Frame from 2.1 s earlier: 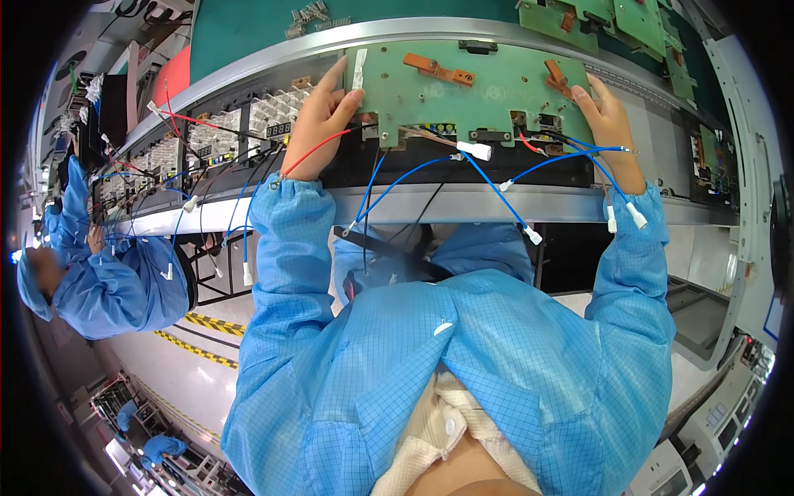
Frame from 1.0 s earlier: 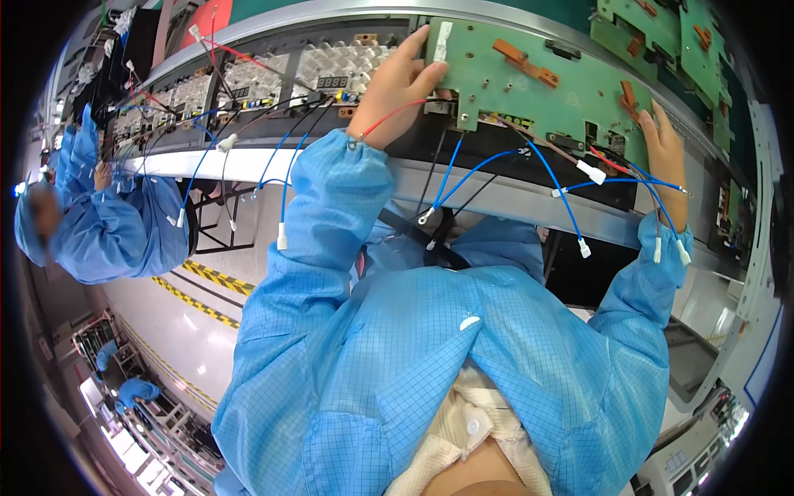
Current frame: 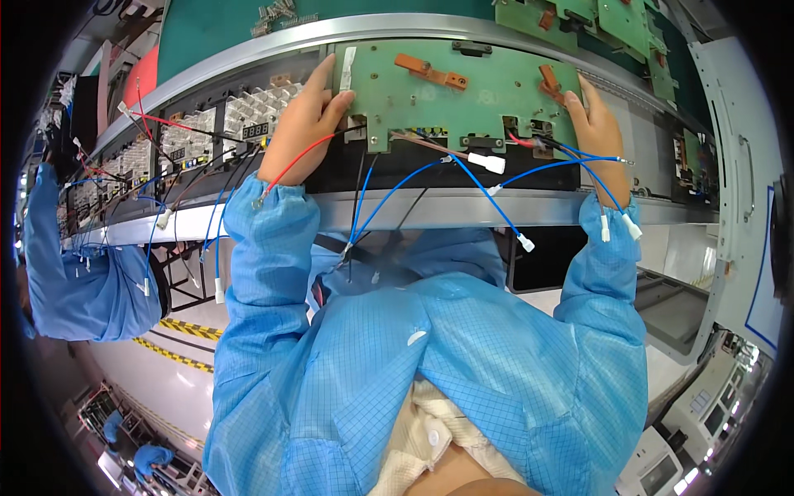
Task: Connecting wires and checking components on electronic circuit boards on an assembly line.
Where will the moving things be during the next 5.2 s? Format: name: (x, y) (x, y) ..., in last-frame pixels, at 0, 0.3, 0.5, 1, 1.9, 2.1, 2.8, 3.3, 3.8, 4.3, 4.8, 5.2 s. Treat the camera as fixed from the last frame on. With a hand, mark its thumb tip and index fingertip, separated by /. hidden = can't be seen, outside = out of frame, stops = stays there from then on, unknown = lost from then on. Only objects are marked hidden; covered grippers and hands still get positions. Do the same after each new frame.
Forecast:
left hand: (349, 94)/(333, 59) (346, 76)/(343, 39) (373, 52)/(381, 23) (388, 63)/(392, 32) (379, 68)/(395, 40) (380, 68)/(395, 41) (392, 53)/(409, 31) (405, 48)/(414, 29) (421, 42)/(439, 21) (438, 39)/(451, 23) (443, 47)/(452, 24) (441, 46)/(450, 27)
right hand: (569, 92)/(579, 78) (564, 94)/(574, 80) (565, 92)/(559, 61) (567, 106)/(544, 67) (549, 89)/(534, 63) (552, 89)/(537, 66) (639, 174)/(643, 161) (459, 190)/(445, 162) (474, 167)/(468, 154) (509, 158)/(503, 152) (517, 170)/(507, 160) (530, 179)/(522, 172)

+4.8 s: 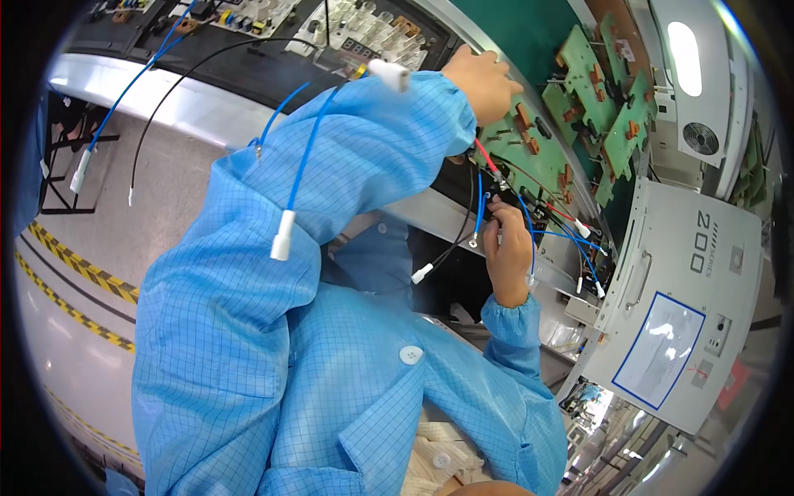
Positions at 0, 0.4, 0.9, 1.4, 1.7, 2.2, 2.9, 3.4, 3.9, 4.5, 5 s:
green fixture plate with orange clips: (528, 151) (528, 151) (528, 151) (528, 151) (528, 151) (529, 162) (527, 160) (521, 160) (515, 158) stops
left hand: (500, 101)/(513, 88) (501, 100)/(509, 89) (485, 93)/(499, 83) (456, 85)/(476, 76) (454, 81)/(477, 71) (459, 86)/(483, 79) (474, 86)/(497, 81) (469, 84)/(490, 78) (478, 85)/(495, 77) (476, 87)/(495, 80) (474, 92)/(497, 83)
right hand: (497, 219)/(497, 210) (497, 229)/(499, 223) (492, 242)/(497, 236) (572, 253)/(567, 240) (547, 165)/(538, 145) (549, 168)/(541, 153) (557, 160)/(550, 152) (560, 220)/(562, 211) (512, 219)/(525, 208) (517, 219)/(554, 206) (508, 222)/(539, 186)

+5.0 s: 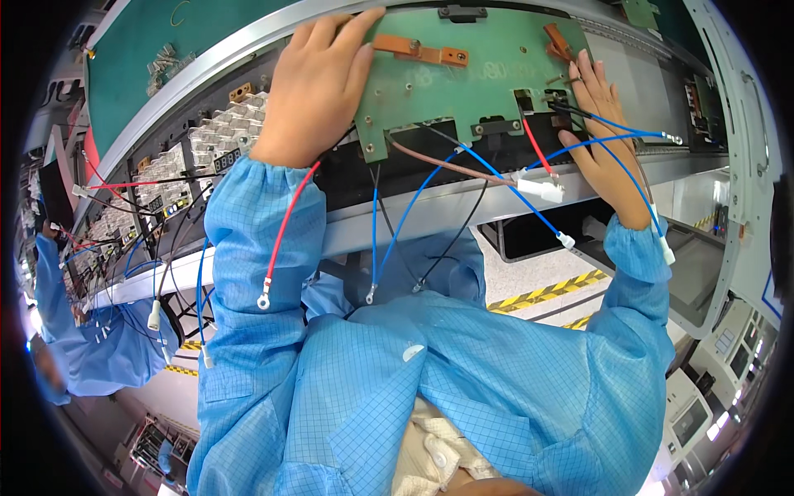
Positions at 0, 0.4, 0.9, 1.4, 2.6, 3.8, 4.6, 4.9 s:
green fixture plate with orange clips: (466, 77) (475, 76) (461, 70) (482, 73) stops
bundle of colored wires with white connectors: (593, 136) (593, 136) (593, 136) (593, 136) (593, 136) (560, 142) (544, 150) (562, 146)
left hand: (367, 45)/(387, 7) (370, 50)/(383, 6) (375, 36)/outside (347, 67)/(335, 15) (397, 237)/(391, 223) (485, 172)/(512, 128) (478, 220)/(467, 202) (538, 189)/(527, 179)
right hand: (569, 131)/(570, 66) (591, 127)/(581, 64) (571, 41)/(543, 12) (589, 42)/(559, 20) (584, 43)/(565, 22) (528, 140)/(531, 109) (518, 144)/(509, 129) (548, 144)/(536, 142)

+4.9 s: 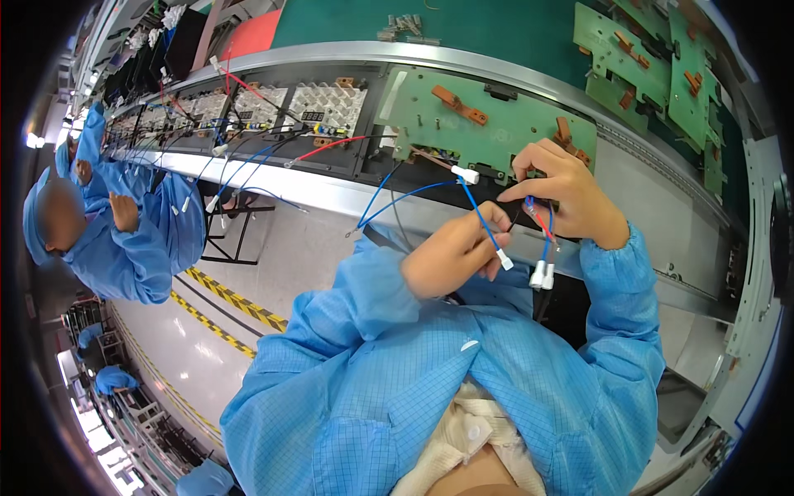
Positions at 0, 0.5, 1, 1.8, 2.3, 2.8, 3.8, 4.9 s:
bundle of colored wires with white connectors: (538, 213) (564, 207) (586, 170) (578, 159) (574, 153) (630, 180) (593, 170) (590, 154)
left hand: (507, 242)/(502, 233) (449, 243)/(469, 235) (430, 263)/(406, 246) (586, 140)/(579, 117) (573, 154)/(568, 141) (632, 206)/(635, 187) (618, 173)/(606, 166) (609, 150)/(591, 150)
right hand: (529, 210)/(515, 200) (536, 199)/(549, 190) (557, 153)/(559, 158) (546, 140)/(555, 146) (539, 150)/(545, 147) (605, 205)/(611, 205) (579, 169)/(578, 170) (585, 157)/(572, 167)

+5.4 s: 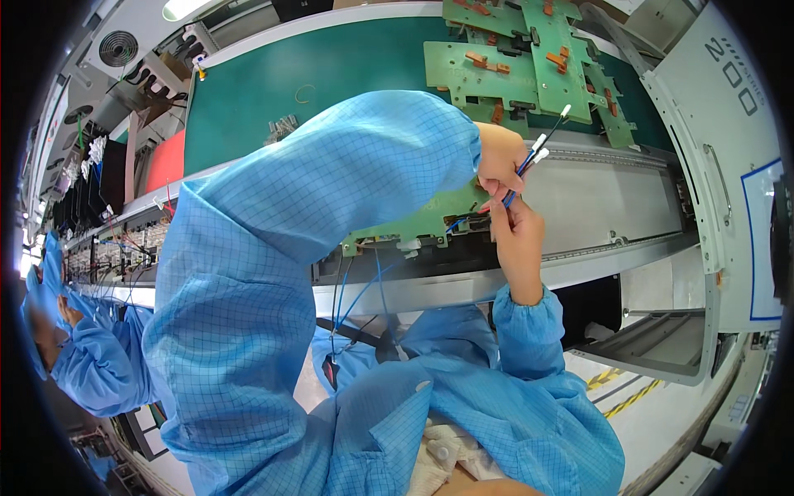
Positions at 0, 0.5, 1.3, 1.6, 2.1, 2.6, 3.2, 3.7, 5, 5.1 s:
bundle of colored wires with white connectors: (511, 188) (489, 184) (505, 200) (511, 207) (482, 207) (481, 192) (494, 197) (496, 196) (525, 212) (525, 212)
left hand: (516, 191)/(504, 188) (491, 194)/(477, 182) (476, 194)/(469, 187) (493, 193)/(489, 189) (495, 194)/(482, 179) (457, 174)/(449, 170) (477, 218)/(473, 211) (472, 215)/(467, 206) (289, 351)/(291, 337) (306, 342)/(314, 313)
right hand: (491, 200)/(487, 205) (488, 208)/(496, 219) (484, 208)/(486, 218) (511, 210)/(520, 217) (523, 137)/(508, 149) (487, 134)/(486, 146) (497, 141)/(491, 150) (510, 133)/(503, 138) (570, 242)/(573, 208) (503, 269)/(502, 223)

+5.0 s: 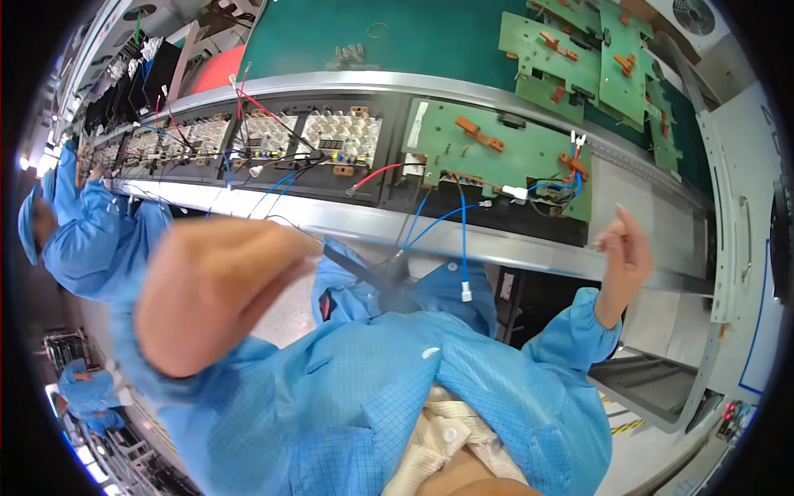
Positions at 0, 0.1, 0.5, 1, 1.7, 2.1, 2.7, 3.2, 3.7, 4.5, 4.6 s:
bundle of colored wires with white connectors: (442, 213) (442, 213) (421, 215) (416, 206) (459, 154) (477, 164) (491, 152) (500, 138) (497, 141) (491, 142) (490, 141)
left hand: (299, 255)/(307, 238) (314, 262)/(333, 229) (410, 213)/(410, 157) (408, 186)/(411, 177) (441, 155)/(438, 150) (440, 164)/(437, 158) (508, 152)/(487, 156) (503, 146)/(495, 142) (501, 149)/(493, 135) (506, 140)/(476, 120) (503, 139)/(475, 120)
right hand: (603, 228)/(614, 195) (534, 237)/(543, 189) (427, 221)/(449, 165) (439, 202)/(439, 199) (450, 163)/(456, 135) (461, 160)/(459, 158) (474, 168)/(477, 173) (483, 157)/(484, 168) (489, 162)/(501, 178) (494, 169)/(498, 176) (493, 167)/(497, 177)

